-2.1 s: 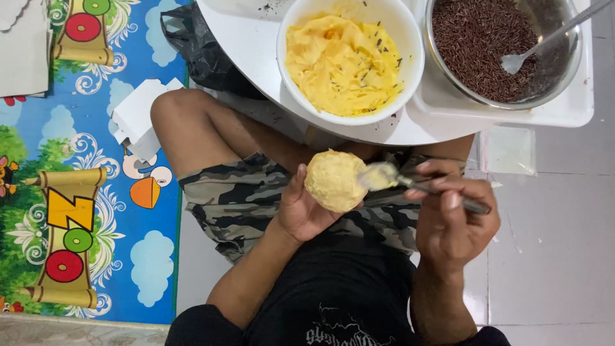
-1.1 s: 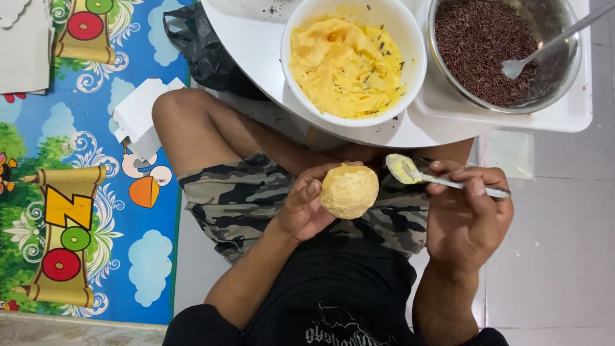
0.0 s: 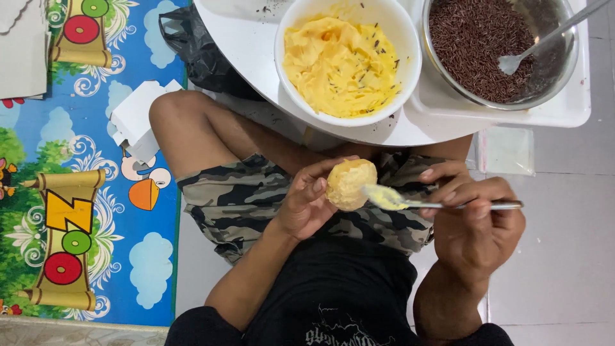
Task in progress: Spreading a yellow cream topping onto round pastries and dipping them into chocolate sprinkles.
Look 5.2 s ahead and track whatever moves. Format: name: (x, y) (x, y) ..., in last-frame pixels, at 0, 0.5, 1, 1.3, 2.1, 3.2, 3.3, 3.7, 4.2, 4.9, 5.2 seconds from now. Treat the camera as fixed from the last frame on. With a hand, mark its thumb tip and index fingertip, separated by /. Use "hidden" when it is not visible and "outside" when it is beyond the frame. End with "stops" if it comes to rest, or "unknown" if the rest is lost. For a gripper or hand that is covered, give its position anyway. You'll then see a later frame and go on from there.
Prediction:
round pastry: (351, 184) (356, 186) (355, 185) (350, 176) (346, 169) (343, 181) (345, 184) (346, 190) (348, 185) stops
cream-coated metal spoon: (439, 204) (430, 196) (436, 201) (421, 205) (440, 195) (442, 184) (438, 174) (437, 167) (445, 171) (443, 177) (439, 175)
left hand: (325, 183)/(349, 160) (334, 190)/(357, 163) (333, 190)/(353, 163) (320, 178)/(350, 159) (321, 180)/(335, 155) (311, 188)/(336, 164) (310, 191)/(336, 167) (311, 196)/(334, 171) (310, 189)/(336, 165) stops
right hand: (478, 203)/(454, 205) (462, 198)/(442, 194) (475, 203)/(452, 201) (453, 212)/(434, 206) (477, 208)/(463, 198) (479, 190)/(464, 184) (469, 176)/(455, 175) (466, 163)/(453, 167) (476, 164)/(461, 169) (474, 172)/(463, 174) (468, 169)/(455, 172)

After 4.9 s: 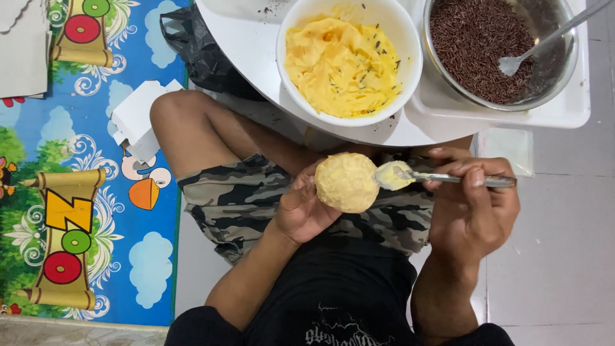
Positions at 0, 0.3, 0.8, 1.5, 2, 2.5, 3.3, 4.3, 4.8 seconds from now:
round pastry: (347, 183) (348, 185) (349, 188) (353, 192) (354, 191) (356, 197) (356, 201) (353, 197) (351, 191)
cream-coated metal spoon: (442, 178) (438, 176) (438, 170) (451, 181) (454, 188) (448, 175) (447, 194) (438, 180) (440, 191)
left hand: (310, 187)/(332, 164) (314, 189)/(337, 163) (315, 190)/(336, 167) (319, 191)/(337, 171) (320, 192)/(339, 170) (322, 193)/(344, 174) (326, 198)/(349, 177) (320, 195)/(340, 172) (314, 190)/(340, 170)
right hand: (473, 173)/(462, 175) (466, 171)/(454, 173) (467, 165)/(454, 166) (485, 180)/(468, 182) (490, 182)/(474, 186) (490, 159)/(466, 173) (495, 187)/(463, 191) (478, 174)/(455, 177) (485, 183)/(453, 187)

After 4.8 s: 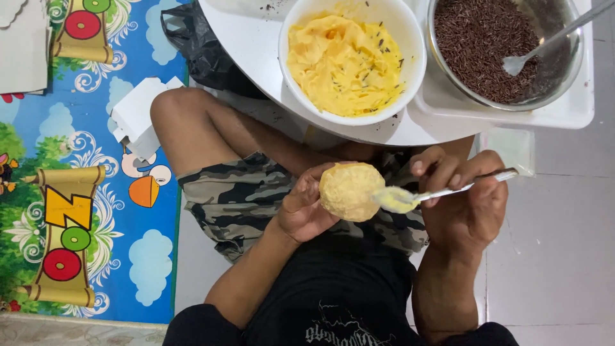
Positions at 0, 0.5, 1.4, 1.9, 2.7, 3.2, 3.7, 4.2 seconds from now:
round pastry: (352, 191) (344, 180) (334, 170) (339, 169) (335, 161) (334, 158) (333, 157) (328, 153)
cream-coated metal spoon: (443, 192) (427, 178) (425, 198) (427, 202) (371, 232) (372, 236) (382, 233) (374, 224)
left hand: (315, 190)/(341, 170) (309, 174)/(336, 158) (297, 166)/(331, 144) (305, 174)/(325, 148) (310, 186)/(317, 141) (316, 184)/(314, 138) (316, 183)/(314, 138) (310, 178)/(309, 134)
right hand: (488, 184)/(456, 188) (474, 177)/(444, 177) (469, 206)/(437, 199) (462, 227)/(435, 210) (391, 273)/(382, 247) (389, 278)/(376, 249) (404, 269)/(384, 241) (398, 261)/(377, 233)

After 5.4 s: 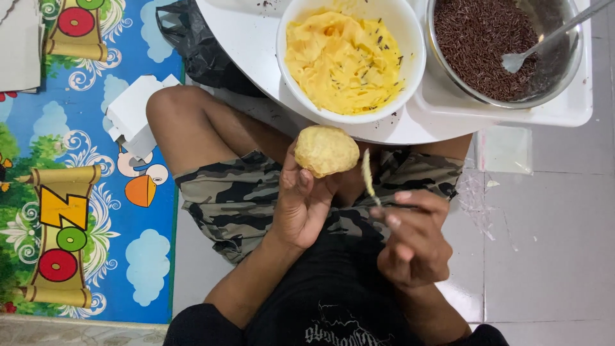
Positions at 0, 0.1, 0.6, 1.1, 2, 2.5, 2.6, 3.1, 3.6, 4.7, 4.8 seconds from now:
round pastry: (327, 151) (329, 153) (334, 157) (334, 160) (335, 159) (339, 160) (337, 159) (339, 158) (334, 156) (336, 170) (335, 170)
cream-coated metal spoon: (381, 210) (389, 206) (387, 209) (383, 213) (382, 214) (382, 221) (371, 224) (373, 224) (377, 221) (416, 230) (425, 235)
left hand: (307, 174)/(309, 136) (310, 176)/(310, 136) (317, 185)/(309, 137) (322, 186)/(314, 138) (326, 185)/(312, 135) (332, 188)/(316, 137) (329, 188)/(312, 137) (332, 186)/(315, 138) (327, 183)/(311, 135) (305, 190)/(317, 155) (304, 192)/(317, 153)
right hand: (403, 252)/(390, 224) (413, 241)/(396, 214) (403, 244)/(393, 218) (388, 248)/(386, 220) (388, 251)/(385, 223) (379, 258)/(381, 235) (367, 256)/(369, 236) (366, 255)/(370, 237) (372, 250)/(376, 234) (441, 254)/(422, 239) (451, 260)/(429, 241)

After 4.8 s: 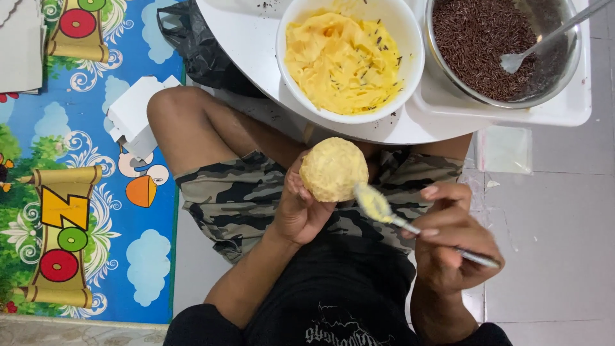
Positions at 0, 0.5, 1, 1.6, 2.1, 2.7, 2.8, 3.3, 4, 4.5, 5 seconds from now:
round pastry: (333, 170) (337, 172) (339, 170) (340, 170) (337, 169) (332, 169) (327, 174) (320, 167) (325, 174) (324, 174) (331, 175)
cream-coated metal spoon: (422, 234) (423, 234) (418, 233) (411, 228) (417, 219) (408, 211) (424, 196) (444, 207) (386, 38) (339, 80) (345, 72)
left hand: (302, 192)/(315, 153) (308, 196)/(319, 156) (310, 194)/(320, 156) (311, 194)/(324, 155) (308, 190)/(334, 150) (301, 189)/(330, 150) (293, 189)/(327, 154) (286, 183)/(318, 150) (292, 191)/(319, 153) (292, 192)/(322, 154) (298, 187)/(316, 160)
right hand: (448, 259)/(426, 240) (448, 258)/(425, 240) (440, 260)/(420, 242) (433, 263)/(414, 239) (434, 254)/(420, 232) (436, 241)/(416, 223) (453, 216)/(435, 202) (488, 223)/(461, 210) (395, 18)/(397, 13) (344, 87)/(344, 72) unknown

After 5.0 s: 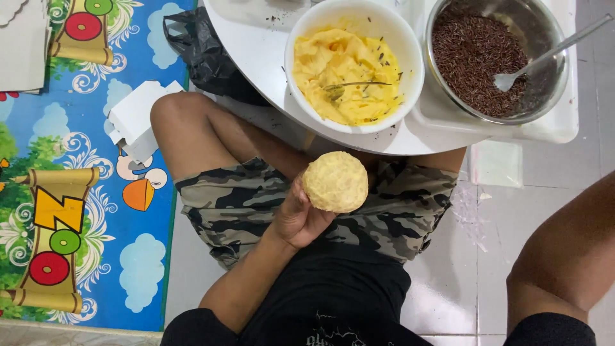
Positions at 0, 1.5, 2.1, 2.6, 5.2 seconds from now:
round pastry: (335, 182) (343, 191) (396, 180) (429, 147) outside
clean metal spoon: (551, 53) hidden (550, 40) (550, 35) outside
left hand: (303, 192)/(320, 167) (313, 207)/(330, 172) (371, 200)/(378, 158) (403, 172)/(404, 127) (556, 1)/outside

